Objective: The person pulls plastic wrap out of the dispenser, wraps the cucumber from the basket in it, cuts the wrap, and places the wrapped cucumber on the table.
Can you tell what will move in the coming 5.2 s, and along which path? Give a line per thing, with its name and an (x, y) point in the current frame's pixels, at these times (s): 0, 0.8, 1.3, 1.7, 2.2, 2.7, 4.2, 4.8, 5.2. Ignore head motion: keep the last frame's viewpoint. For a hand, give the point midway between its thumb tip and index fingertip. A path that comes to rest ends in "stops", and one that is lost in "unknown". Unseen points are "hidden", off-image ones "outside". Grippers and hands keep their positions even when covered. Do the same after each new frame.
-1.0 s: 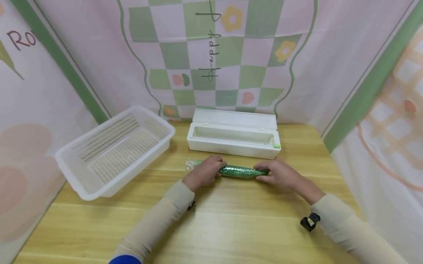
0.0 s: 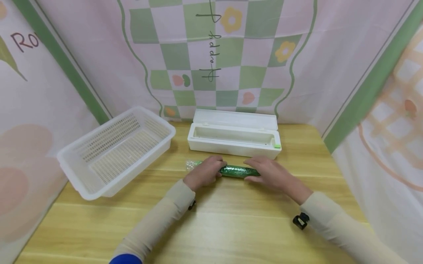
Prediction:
left hand: (232, 170) (207, 163) (204, 167) stops

